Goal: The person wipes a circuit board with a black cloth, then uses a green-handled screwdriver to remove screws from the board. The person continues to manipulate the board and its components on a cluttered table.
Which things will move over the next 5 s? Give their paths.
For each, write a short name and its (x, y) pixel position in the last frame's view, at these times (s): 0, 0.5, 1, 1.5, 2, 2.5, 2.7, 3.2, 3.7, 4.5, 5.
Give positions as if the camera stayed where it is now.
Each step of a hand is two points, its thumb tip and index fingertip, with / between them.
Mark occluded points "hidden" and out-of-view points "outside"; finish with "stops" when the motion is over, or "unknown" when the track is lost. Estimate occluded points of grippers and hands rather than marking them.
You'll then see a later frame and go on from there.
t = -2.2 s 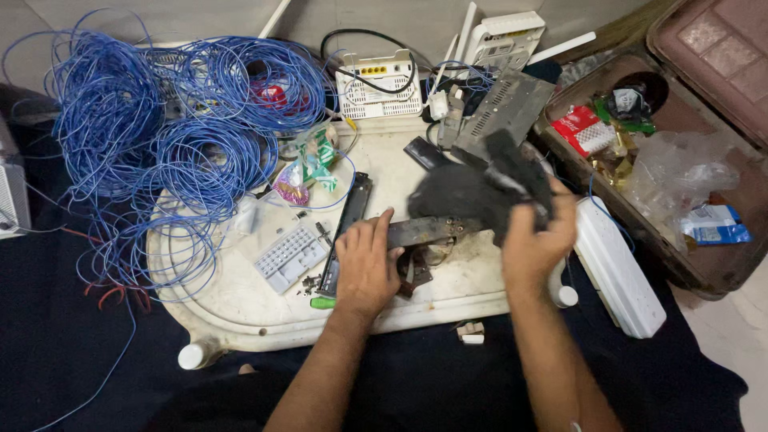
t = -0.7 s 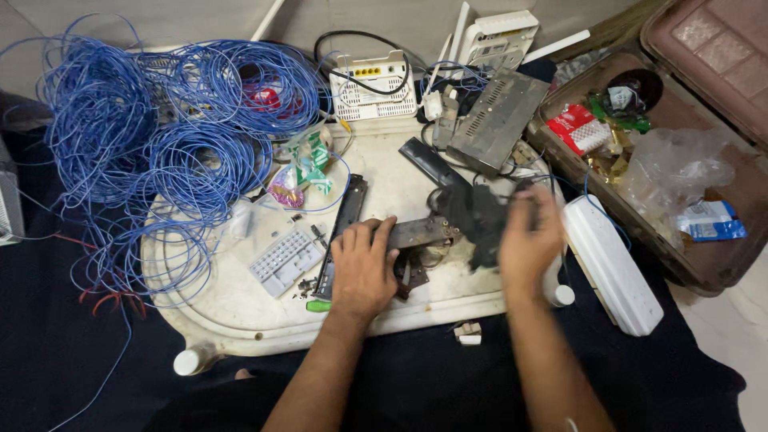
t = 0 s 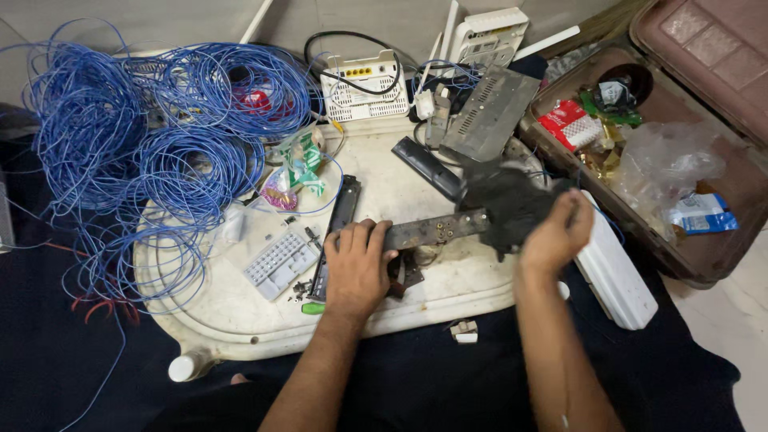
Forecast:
black cloth: (509, 204) (492, 218) (473, 243) (497, 224) (497, 206) (478, 229) (454, 235) (462, 218) (448, 212) (444, 234) (473, 210)
metal device chassis tray: (426, 232) (427, 227) (417, 228) (425, 227) (410, 221) (391, 221) (388, 223) stops
narrow brown and green circuit board: hidden hidden hidden hidden hidden (339, 249) (333, 248) hidden hidden hidden (313, 261)
left hand: (395, 252)/(385, 221) (396, 249)/(386, 219) (395, 248)/(386, 218) (396, 248)/(386, 218) (383, 236)/(373, 215) (411, 266)/(402, 260) (409, 267)/(395, 254) (401, 263)/(389, 259) (397, 270)/(395, 264) (392, 271)/(394, 256) (398, 264)/(385, 245)
right hand: (569, 196)/(570, 190) (520, 202)/(517, 191) (461, 211)/(472, 208) (525, 194)/(528, 210) (472, 232)/(478, 218) (471, 233)/(485, 225) (468, 212)/(478, 201) (418, 235)/(416, 224) (413, 235)/(413, 226) (480, 214)/(485, 203) (425, 243)/(431, 235)

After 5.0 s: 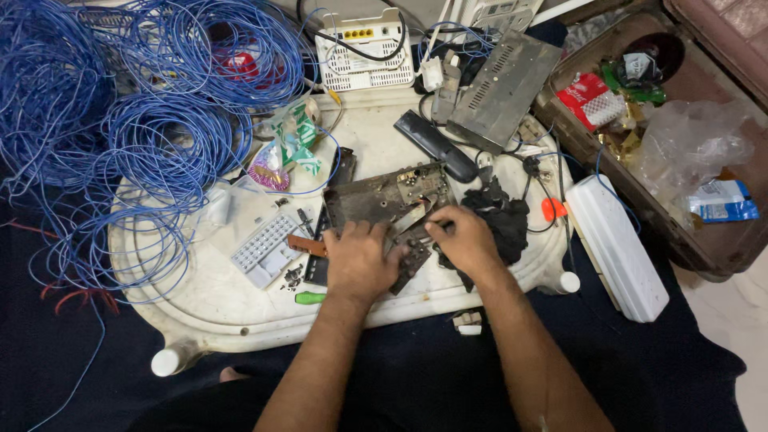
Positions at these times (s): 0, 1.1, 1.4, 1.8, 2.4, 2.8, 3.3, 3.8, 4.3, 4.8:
narrow brown and green circuit board: (308, 246) (332, 217) stops
left hand: (399, 250)/(386, 229) (422, 223)/(418, 206) (423, 221)/(418, 204) (424, 221)/(419, 209) (424, 222)/(418, 209) (423, 220)/(417, 205) (422, 218)/(411, 205) (423, 218)/(411, 205) (398, 208)/(396, 191) (402, 181)/(398, 174)
right hand: (428, 228)/(434, 220) (443, 211)/(437, 200) (444, 212)/(438, 203) (445, 210)/(440, 203) (468, 200)/(447, 182) (455, 216)/(439, 202) (438, 204)/(424, 182) (430, 214)/(421, 190) (424, 195)/(420, 170) (418, 182)/(419, 170)

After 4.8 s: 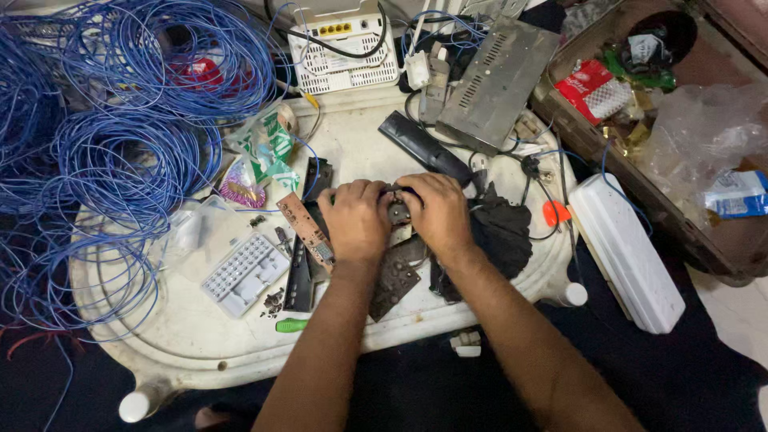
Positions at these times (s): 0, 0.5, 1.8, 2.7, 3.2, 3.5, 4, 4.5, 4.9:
metal device chassis tray: (382, 218) (381, 218) (379, 223) (372, 219) (374, 218) (366, 223) (364, 225) (392, 233) (393, 237)
narrow brown and green circuit board: (307, 232) (307, 232) (307, 232) (307, 232) (353, 231) (455, 221) (470, 236) stops
left hand: (386, 194)/(382, 187) (378, 195)/(380, 187) (382, 207)/(383, 177) (313, 276)/(307, 245) (329, 262)/(321, 241) (344, 281)/(339, 265) (338, 281)/(328, 252) (367, 298)/(372, 276) (373, 296)/(365, 276)
right hand: (403, 194)/(403, 182) (402, 194)/(404, 182) (402, 206)/(401, 181) (415, 274)/(403, 258) (390, 256)/(392, 219) (459, 225)/(477, 206) (360, 282)/(364, 250) (410, 253)/(407, 237) (406, 250)/(400, 242)

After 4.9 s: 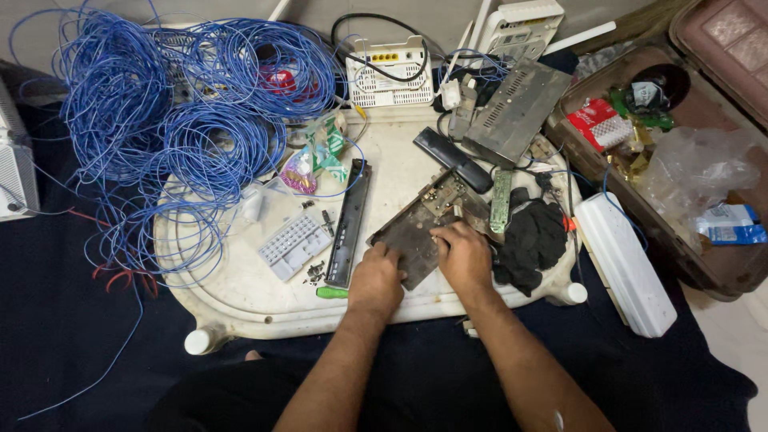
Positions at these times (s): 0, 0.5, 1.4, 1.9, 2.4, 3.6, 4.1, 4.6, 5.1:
dark brown rectangular circuit board: (445, 258) (445, 258) (445, 258) (445, 258) (445, 258) (469, 264) (457, 253) (430, 252) (417, 244)
left hand: (405, 277)/(399, 258) (402, 273)/(398, 257) (407, 285)/(401, 265) (408, 295)/(404, 267) (386, 274)/(393, 255) (395, 266)/(391, 248) (395, 261)/(391, 247) (411, 247)/(412, 261) (386, 239)/(390, 256)
right hand: (438, 239)/(433, 231) (435, 237)/(436, 227) (438, 237)/(437, 227) (434, 236)/(434, 233) (406, 263)/(403, 252) (458, 283)/(456, 234) (447, 281)/(465, 227) (428, 286)/(440, 222) (436, 258)/(431, 226)

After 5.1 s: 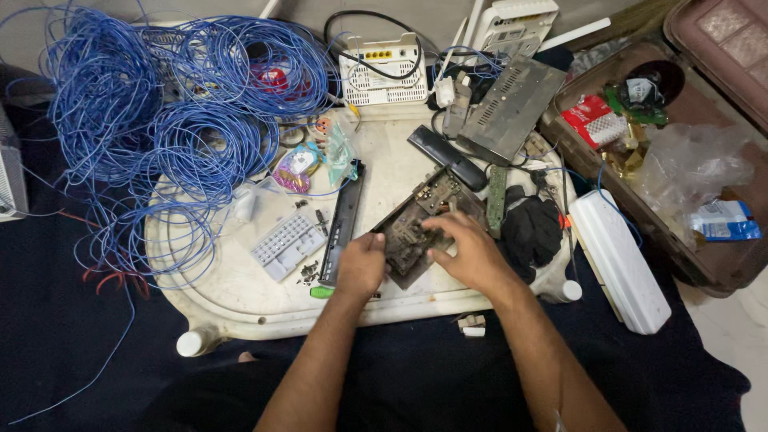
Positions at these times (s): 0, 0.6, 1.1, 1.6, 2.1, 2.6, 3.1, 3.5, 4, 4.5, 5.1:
left hand: (380, 237)/(385, 255) (376, 234)/(376, 239) (406, 256)/(378, 227) (403, 268)/(385, 230) (399, 270)/(377, 236) (404, 265)/(383, 243) (404, 265)/(389, 240) stops
right hand: (430, 256)/(425, 224) (424, 255)/(422, 216) (429, 248)/(426, 215) (438, 234)/(430, 213) (431, 233)/(421, 216) (429, 229)/(421, 218) (431, 234)/(429, 217) (428, 239)/(429, 217) (426, 239)/(431, 233) (429, 239)/(433, 232) (419, 220)/(418, 208)

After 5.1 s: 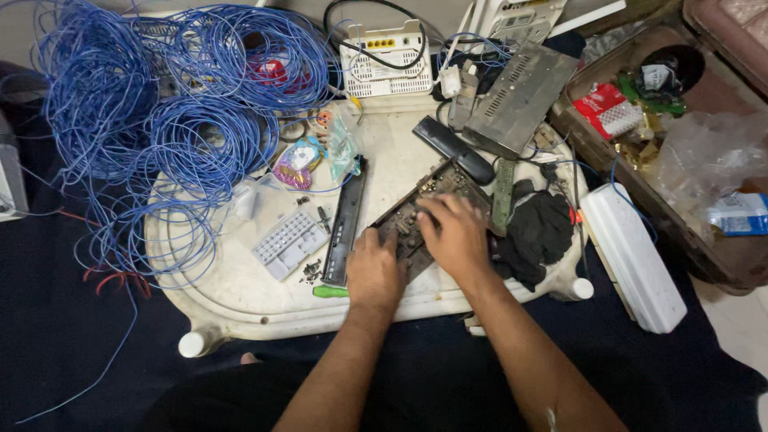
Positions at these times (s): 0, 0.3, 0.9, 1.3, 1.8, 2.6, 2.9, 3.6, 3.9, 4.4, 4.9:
metal device chassis tray: (430, 220) (430, 219) (429, 218) (430, 219) (428, 218) (428, 216) (427, 218) (429, 218) (434, 211) (445, 233) (434, 225)
narrow brown and green circuit board: (503, 196) (503, 196) (503, 196) (503, 196) (503, 196) (503, 196) (503, 196) (503, 196) (503, 196) (503, 196) (503, 179)
dark brown rectangular circuit board: (407, 232) (404, 232) (396, 241) (392, 246) (392, 240) (402, 230) (405, 228) (406, 226) (422, 239) stops
left hand: (406, 265)/(394, 235) (404, 263)/(393, 236) (375, 250)/(375, 237) (375, 250)/(371, 229) (392, 257)/(371, 230) (402, 255)/(383, 233) (402, 251)/(394, 231) (401, 250)/(390, 233) (402, 270)/(400, 250) (405, 280)/(399, 253) (410, 275)/(406, 253)
right hand: (424, 217)/(422, 204) (412, 226)/(411, 205) (409, 245)/(402, 228) (399, 256)/(388, 232) (400, 257)/(388, 228) (413, 251)/(411, 208) (424, 231)/(420, 220) (430, 228)/(424, 214) (413, 265)/(417, 245) (458, 293)/(455, 280) (486, 218)/(495, 204)

